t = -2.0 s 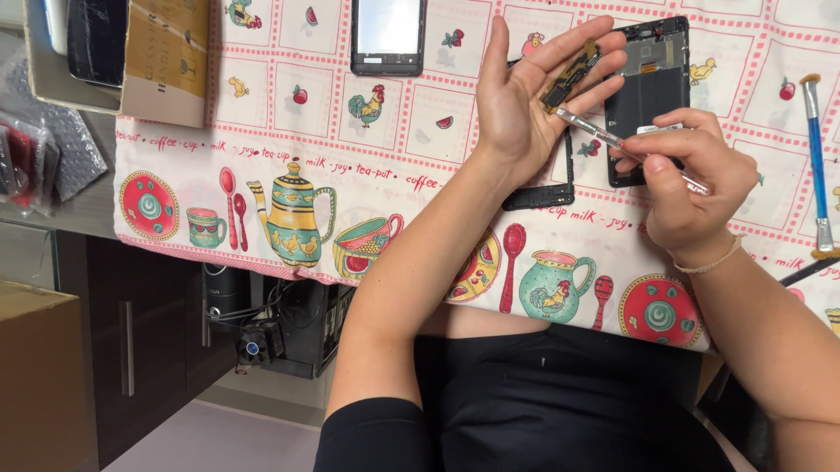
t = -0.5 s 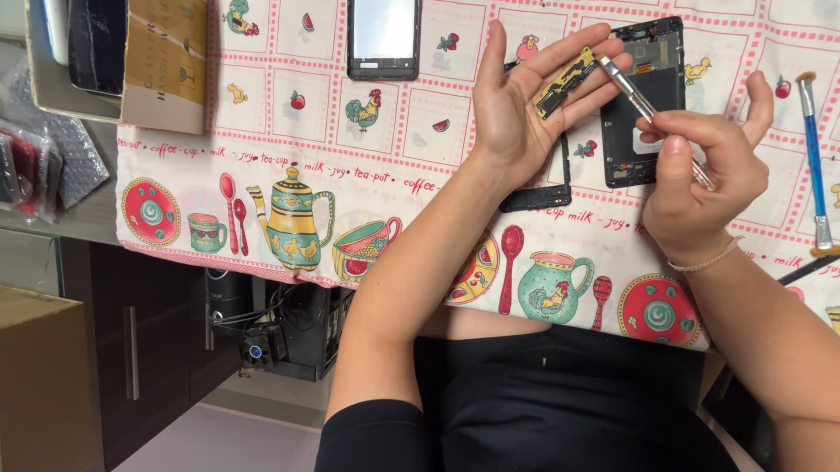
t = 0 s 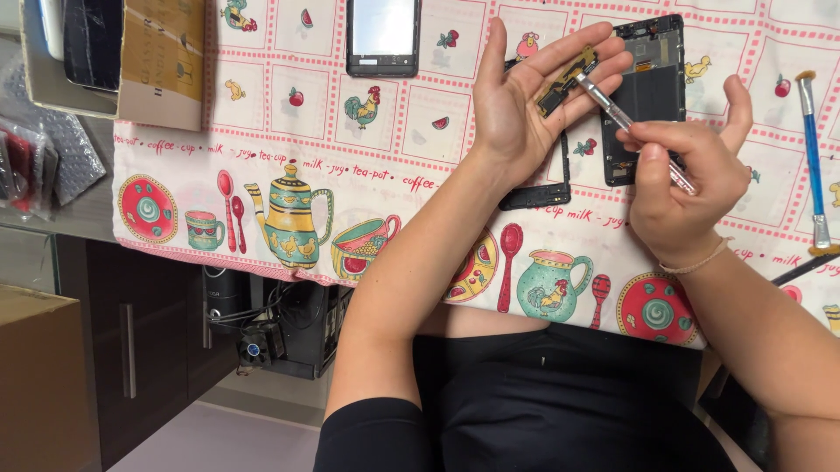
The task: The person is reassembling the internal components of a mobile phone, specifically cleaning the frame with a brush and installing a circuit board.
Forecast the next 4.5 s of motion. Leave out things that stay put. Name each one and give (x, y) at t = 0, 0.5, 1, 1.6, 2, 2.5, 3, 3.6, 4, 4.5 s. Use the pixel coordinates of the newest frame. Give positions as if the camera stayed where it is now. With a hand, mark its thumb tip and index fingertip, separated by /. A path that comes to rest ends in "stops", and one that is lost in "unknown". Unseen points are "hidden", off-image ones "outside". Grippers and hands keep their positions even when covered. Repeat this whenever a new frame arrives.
small narrow circuit board: (567, 80) (564, 78) (600, 95) (639, 107) (616, 94) (569, 65) (591, 70) (581, 74) (579, 74) (573, 72)
pink and silver brush: (635, 132) (614, 148) (724, 54) (814, 53) (834, 72) (678, 116) (682, 107) (647, 123) (627, 131) (608, 147)
left hand: (499, 16)/(606, 33) (500, 16)/(604, 28) (526, 27)/(648, 37) (571, 44)/(640, 56) (543, 26)/(660, 52) (527, 29)/(598, 13) (546, 25)/(622, 21) (539, 27)/(622, 25) (533, 28)/(617, 28) (524, 30)/(608, 24)
right hand: (658, 137)/(634, 134) (635, 153)/(614, 153) (609, 145)/(622, 142) (702, 98)/(712, 117) (750, 106)/(761, 86) (731, 151)/(702, 108) (684, 120)/(681, 96) (657, 137)/(642, 111) (640, 147)/(624, 121) (618, 158)/(599, 133)

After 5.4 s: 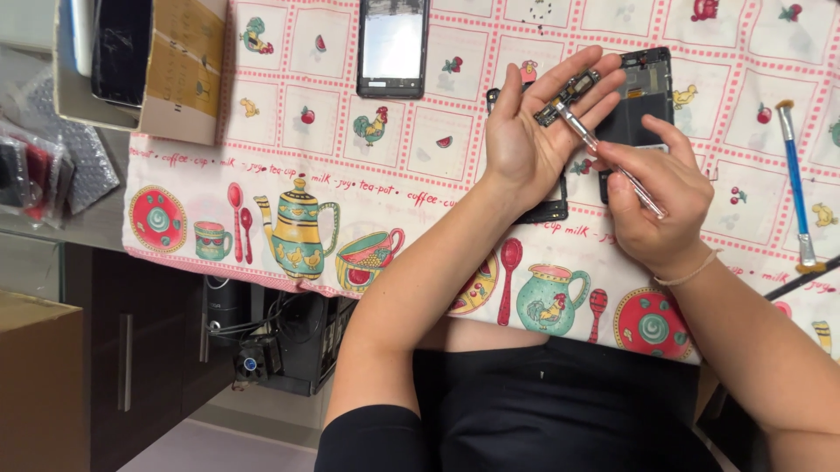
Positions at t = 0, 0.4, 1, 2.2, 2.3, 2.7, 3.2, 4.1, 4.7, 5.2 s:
pink and silver brush: (610, 160) (623, 150) (636, 141) (625, 152) (614, 161) (608, 163) (605, 172) (631, 148) (646, 135) (624, 151)
right hand: (618, 170)/(602, 151) (636, 163)/(618, 141) (644, 153)/(633, 130) (636, 160)/(620, 143) (628, 168)/(609, 151) (623, 173)/(603, 153) (614, 179)/(595, 161) (643, 158)/(629, 139) (660, 147)/(645, 126) (637, 160)/(619, 144)

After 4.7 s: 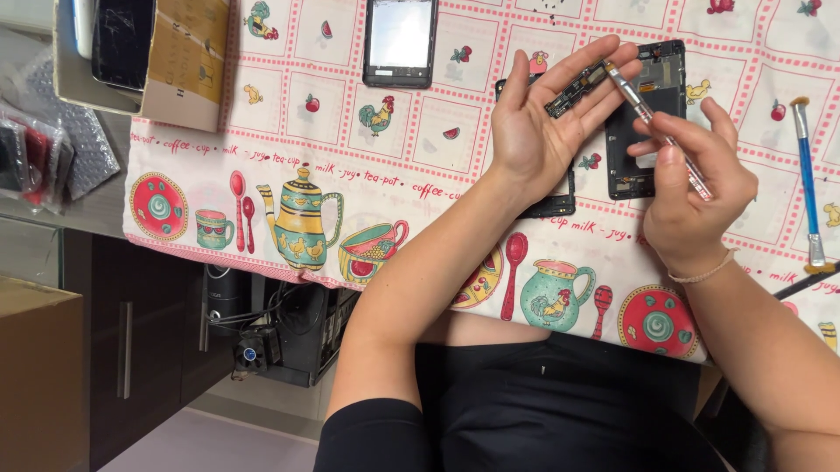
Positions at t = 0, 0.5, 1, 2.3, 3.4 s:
small narrow circuit board: (576, 89) (578, 87) (579, 87) (577, 86) (601, 75)
pink and silver brush: (658, 130) (635, 146) (616, 160) (632, 151) (672, 126)
left hand: (526, 45)/(613, 46) (524, 45)/(611, 46) (516, 45)/(614, 47) (508, 46)/(608, 49) (600, 98)/(624, 48)
right hand: (672, 142)/(657, 121) (648, 155)/(629, 138) (629, 170)/(611, 154) (643, 159)/(625, 142) (680, 139)/(666, 118)

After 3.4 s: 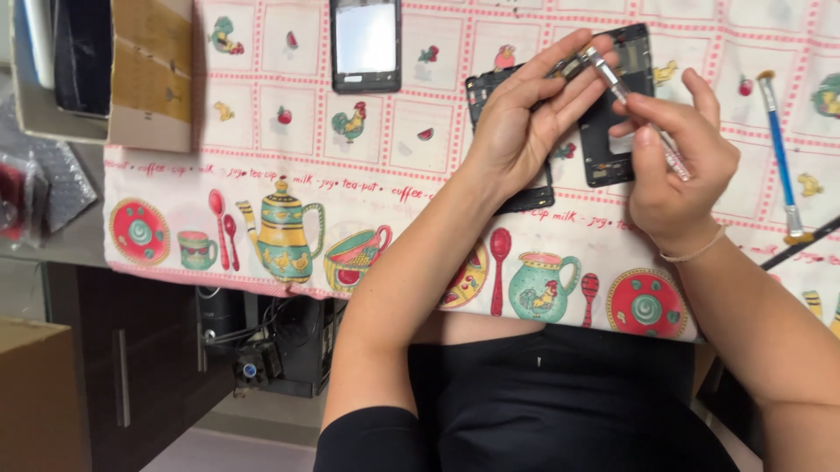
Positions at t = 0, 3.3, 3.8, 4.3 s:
small narrow circuit board: (567, 67) (511, 65) (521, 69) (539, 74)
pink and silver brush: (638, 113) hidden (769, 95) (769, 95)
blue double-ended brush: (780, 155) hidden (606, 120) (608, 120)
left hand: (568, 89)/(587, 38) (447, 40)/(528, 7) (460, 38)/(543, 18) (510, 40)/(567, 21)
right hand: (647, 124)/(631, 105) outside (591, 95)/(578, 77) (594, 103)/(567, 86)

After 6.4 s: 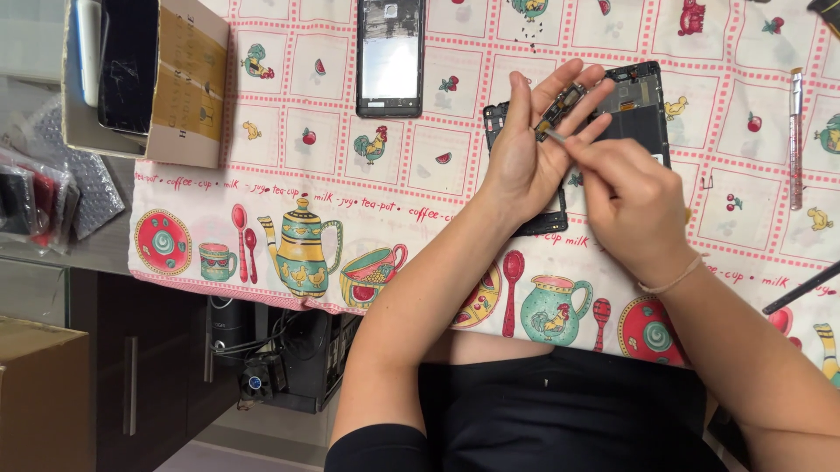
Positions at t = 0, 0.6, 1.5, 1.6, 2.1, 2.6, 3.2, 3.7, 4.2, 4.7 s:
small narrow circuit board: (559, 110) (562, 112) (566, 120) (568, 115) (572, 123) (567, 124) (563, 121) (558, 123) (563, 117) (548, 113)
blue double-ended brush: (617, 176) (634, 164) (627, 170) (609, 180) (647, 160) (648, 158) (645, 161) (644, 160) (654, 154) (641, 161)
left hand: (513, 74)/(580, 65) (503, 73)/(588, 65) (509, 79)/(591, 70) (503, 78)/(591, 69) (513, 80)/(604, 75) (511, 79)/(593, 83) (510, 77)/(589, 81) (506, 75)/(587, 83) (509, 75)/(589, 82) (489, 77)/(570, 68)
right hand: (596, 155)/(574, 143) (611, 144)/(592, 135) (606, 151)/(587, 137) (589, 164)/(568, 149) (628, 138)/(609, 123) (626, 134)/(610, 119) (622, 142)/(601, 122) (625, 138)/(604, 119) (630, 137)/(607, 113) (616, 144)/(597, 127)

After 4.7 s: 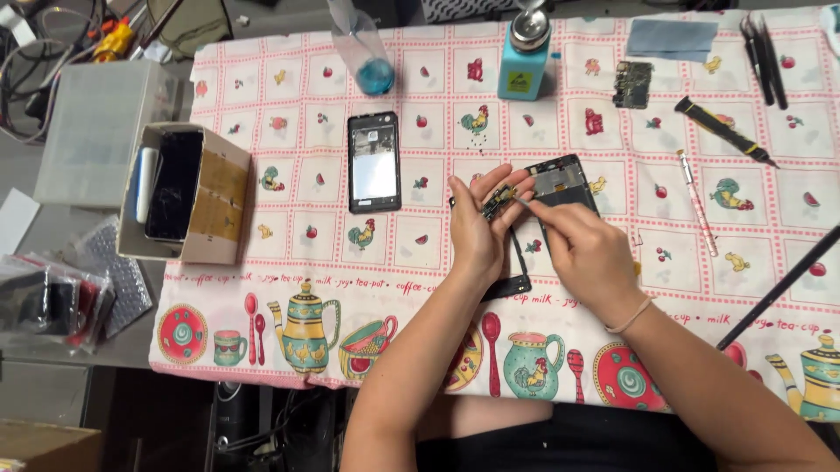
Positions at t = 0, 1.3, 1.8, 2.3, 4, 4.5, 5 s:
blue double-ended brush: (571, 231) (571, 228) (565, 236) (544, 242) (654, 185) stops
long black brush: (799, 269) (799, 269) (799, 269) (799, 269) hidden hidden (772, 267)
left hand: (447, 180)/(509, 168) (437, 182)/(497, 167) (434, 182)/(495, 165) (426, 188)/(498, 162) (407, 187)/(492, 146) (408, 188)/(494, 148) (415, 184)/(498, 150)
right hand: (550, 220)/(532, 209) (545, 219)/(529, 214) (537, 228)/(520, 221) (524, 235)/(507, 232) unknown

